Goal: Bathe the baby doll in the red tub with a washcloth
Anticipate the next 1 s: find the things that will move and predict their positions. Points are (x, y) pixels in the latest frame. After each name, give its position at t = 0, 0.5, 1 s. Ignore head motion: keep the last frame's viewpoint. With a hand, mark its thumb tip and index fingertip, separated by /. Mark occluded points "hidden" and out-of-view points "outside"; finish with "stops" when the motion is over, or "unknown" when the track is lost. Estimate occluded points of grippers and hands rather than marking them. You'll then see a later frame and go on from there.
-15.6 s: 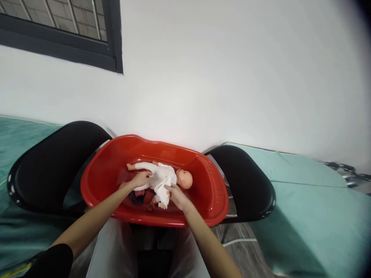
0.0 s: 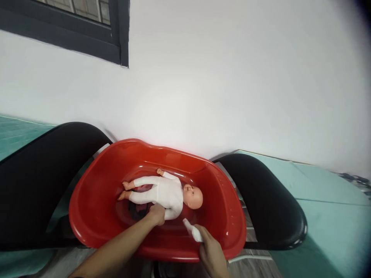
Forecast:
right hand: (203, 240)/(191, 224) (199, 234)/(194, 230) (199, 235)/(195, 230)

